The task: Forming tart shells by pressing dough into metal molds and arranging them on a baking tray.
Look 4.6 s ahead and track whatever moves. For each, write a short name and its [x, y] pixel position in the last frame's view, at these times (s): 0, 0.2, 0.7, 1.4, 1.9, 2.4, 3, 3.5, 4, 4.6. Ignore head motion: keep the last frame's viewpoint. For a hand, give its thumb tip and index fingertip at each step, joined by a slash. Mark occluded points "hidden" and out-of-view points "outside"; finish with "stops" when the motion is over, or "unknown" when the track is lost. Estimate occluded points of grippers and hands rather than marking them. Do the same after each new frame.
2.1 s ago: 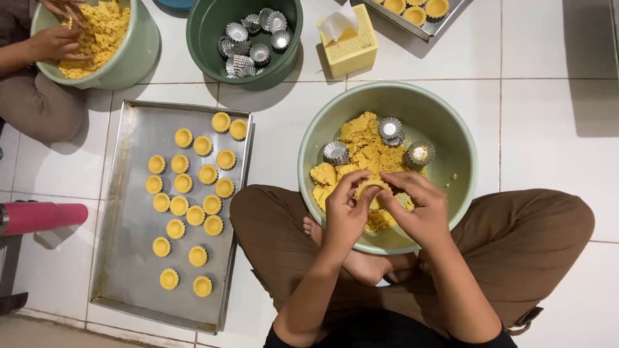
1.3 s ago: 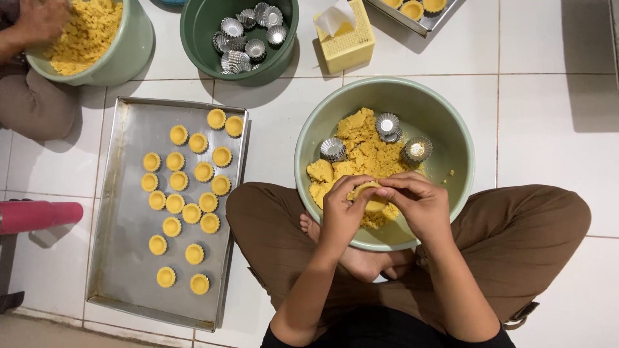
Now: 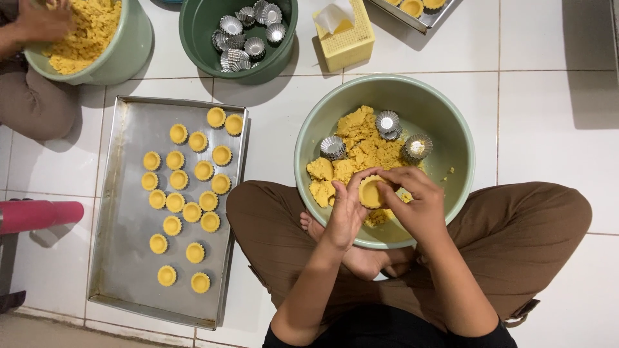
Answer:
dough-lined tart mold: [373, 191] [376, 192] [370, 188] [386, 198] [385, 183] [383, 185] [263, 177] [205, 247] [196, 114] hidden
left hand: [328, 181]/[377, 167] [331, 180]/[378, 165] [326, 179]/[372, 166] [350, 168]/[388, 182] [361, 157]/[374, 167] [369, 163]/[370, 168] [270, 167]/[256, 167] [217, 238]/[200, 242] [206, 113]/[193, 106] [199, 119]/[181, 116]
right hand: [382, 183]/[382, 171] [378, 193]/[384, 173] [424, 167]/[394, 154] [414, 144]/[366, 152] [384, 184]/[397, 165] [389, 178]/[394, 163] [358, 206]/[396, 169] [373, 220]/[382, 215] [396, 193]/[390, 175] [216, 142]/[205, 115]

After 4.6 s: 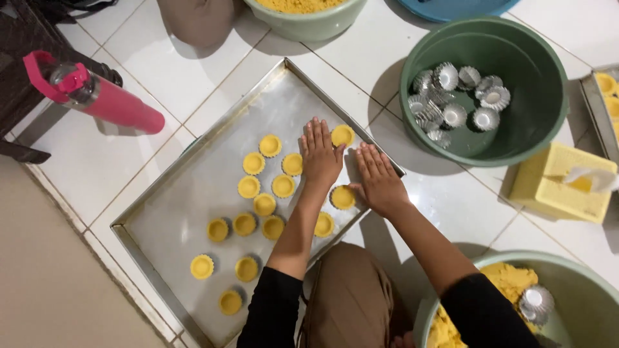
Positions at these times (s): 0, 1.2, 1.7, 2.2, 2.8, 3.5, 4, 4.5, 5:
dough-lined tart mold: [342, 136] [330, 124] [349, 142] [349, 142] [343, 143] stops
dough-lined tart mold: [342, 197] hidden [386, 181] hidden hidden [389, 191] stops
dough-lined tart mold: [270, 146] [270, 146] [270, 146] [270, 146] [270, 146] [270, 146] [270, 146] [270, 146] [253, 163]
dough-lined tart mold: [293, 164] [293, 164] [293, 164] [293, 164] [293, 164] [293, 164] [290, 175] [288, 186] [285, 197]
dough-lined tart mold: [283, 186] [283, 186] [283, 186] [283, 186] [283, 186] [310, 206] [298, 147] [318, 140] [318, 140]
dough-lined tart mold: [309, 233] [309, 233] [309, 233] [309, 233] [309, 233] [317, 235] [312, 168] [330, 160] [330, 160]
dough-lined tart mold: hidden [325, 164] [328, 162] [328, 162] [328, 162] [328, 178] [335, 182] [339, 175] [338, 174]
dough-lined tart mold: [322, 224] [322, 224] [340, 202] [339, 202] [339, 202] [342, 210] [348, 209] [351, 205] [354, 201]
left hand: [343, 142]/[325, 123] [304, 140]/[279, 125] [318, 102]/[299, 81] [327, 83]/[303, 68] [320, 95]/[302, 83] [323, 238]/[312, 207] [311, 164]/[296, 143] [319, 155]/[303, 132] [268, 183]/[260, 163]
right hand: [349, 184]/[358, 150] [318, 161]/[322, 132] [343, 200]/[348, 165] [339, 195]/[353, 158] [335, 185]/[346, 148] [341, 208]/[328, 187] [346, 205]/[334, 190] [341, 199]/[330, 180] [291, 241]/[281, 204]

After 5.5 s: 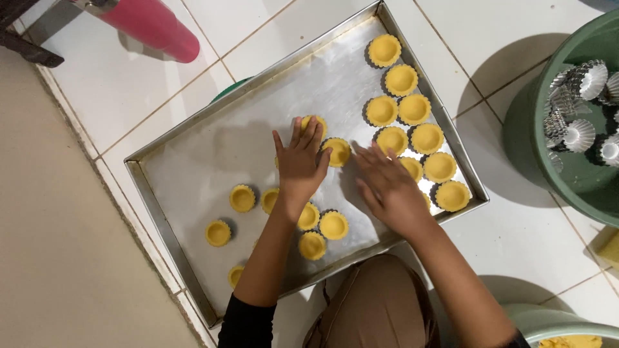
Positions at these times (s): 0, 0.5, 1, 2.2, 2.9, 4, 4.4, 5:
dough-lined tart mold: [312, 127] [351, 50] [363, 53] stops
dough-lined tart mold: [336, 152] [360, 82] [370, 85] [378, 78] stops
dough-lined tart mold: [290, 159] [290, 159] [290, 159] [290, 159] [290, 159] [281, 137] [318, 82] [353, 91]
dough-lined tart mold: [272, 201] [272, 201] [272, 201] [272, 201] [272, 201] [277, 171] [334, 109] [364, 117]
dough-lined tart mold: hidden hidden hidden [303, 194] [345, 156] [367, 133] stops
dough-lined tart mold: [307, 216] [307, 216] hidden [307, 225] [355, 190] [377, 162] stops
dough-lined tart mold: [334, 225] [334, 225] [334, 225] [335, 230] [394, 203] [390, 192] stops
dough-lined tart mold: [311, 246] [311, 246] [311, 246] [309, 252] [400, 234] [401, 219] stops
dough-lined tart mold: [242, 198] [242, 198] [242, 198] [242, 198] [242, 198] [242, 198] [232, 182] [315, 176]
dough-lined tart mold: [270, 252] [270, 252] [270, 252] [270, 252] [270, 252] [249, 229] [249, 233] [330, 210]
left hand: [331, 151]/[322, 125] [361, 72]/[359, 47] [387, 104]/[372, 65] [303, 208]/[290, 182] [362, 179]/[357, 162] [259, 236]/[234, 202] [255, 230]/[231, 198] [340, 208]/[323, 176]
right hand: [358, 182]/[353, 155] [417, 203]/[410, 174] [419, 203]/[407, 174] [332, 250]/[320, 226] [410, 224]/[396, 215] [279, 168]/[273, 142] [338, 99]/[318, 84] [411, 150]/[410, 132]

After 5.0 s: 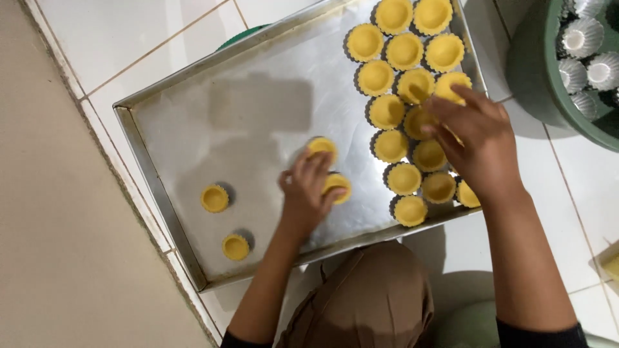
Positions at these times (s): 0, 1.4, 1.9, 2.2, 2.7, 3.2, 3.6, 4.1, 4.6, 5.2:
dough-lined tart mold: [321, 152] [395, 189] stops
dough-lined tart mold: [336, 188] [402, 214] stops
dough-lined tart mold: [215, 198] [227, 205] [369, 126] [385, 121] [443, 211] stops
dough-lined tart mold: [235, 247] [250, 246] [386, 162] [391, 154] [440, 227] stops
fluted metal tart mold: hidden [517, 327] [517, 327] [517, 327] [517, 327] [471, 270] [495, 288] [531, 324] [520, 319] outside
left hand: [345, 188]/[329, 154] [246, 232]/[240, 197] [372, 141]/[368, 107] [374, 131]/[374, 100] [512, 287]/[530, 283] [474, 253]/[476, 252] [491, 264]/[503, 264] [524, 303]/[528, 300] [509, 298]/[510, 295] [520, 309]/[516, 320]
right hand: [429, 126]/[431, 105] [542, 304]/[545, 301] [405, 332]/[402, 315] [418, 327]/[409, 315] [419, 316]/[459, 307] [435, 320]/[448, 313] outside outside outside outside

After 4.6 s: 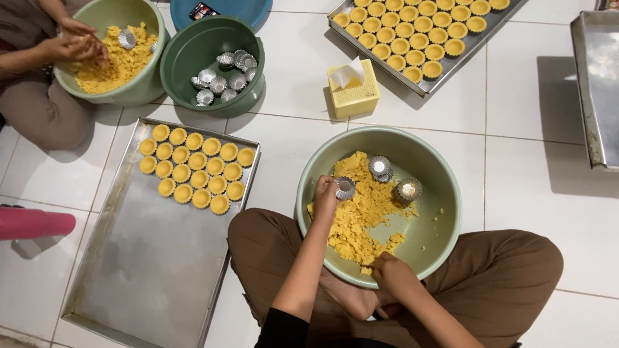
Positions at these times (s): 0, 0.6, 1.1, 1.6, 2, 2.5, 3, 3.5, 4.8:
fluted metal tart mold: [343, 189] [363, 202] [374, 215] [378, 216] [372, 219] stops
left hand: [336, 185]/[337, 183] [344, 184]/[354, 191] [370, 186]/[370, 201] [384, 212]/[372, 214] [376, 215]/[374, 208] [377, 216]/[373, 210] [371, 216]/[368, 208] [372, 215]/[366, 216] [375, 220]/[366, 226]
right hand: [376, 274]/[374, 270] [383, 237]/[383, 252] [395, 195]/[385, 194] [378, 219]/[382, 210] [374, 223]/[375, 215] [377, 222]/[375, 220] stops

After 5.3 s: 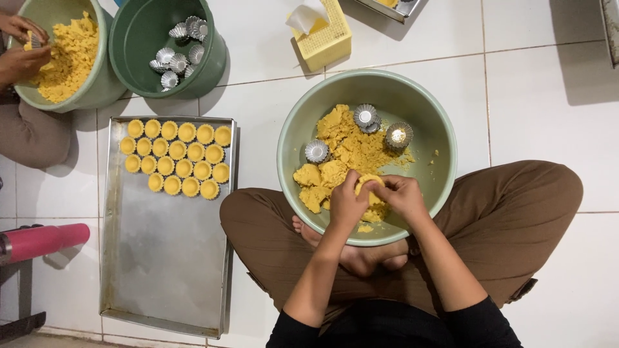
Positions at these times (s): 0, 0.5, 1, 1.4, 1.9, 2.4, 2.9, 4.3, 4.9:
fluted metal tart mold: [369, 188] [369, 188] [367, 185] [368, 184] [366, 181] [368, 180] [358, 182] hidden hidden
left hand: [376, 180]/[363, 177] [372, 181]/[364, 180] [370, 178]/[360, 182] [370, 179]/[359, 184] [371, 178]/[371, 172] [371, 176]/[367, 170] [365, 178]/[363, 176] [358, 168]/[366, 161] [359, 167]/[367, 160]
right hand: [375, 183]/[374, 182] [374, 186]/[376, 179] [370, 180]/[378, 162] [370, 182]/[378, 162] [370, 182]/[378, 160] [370, 181]/[380, 159] [363, 186]/[360, 170] [367, 173]/[359, 157] [360, 182]/[356, 163]

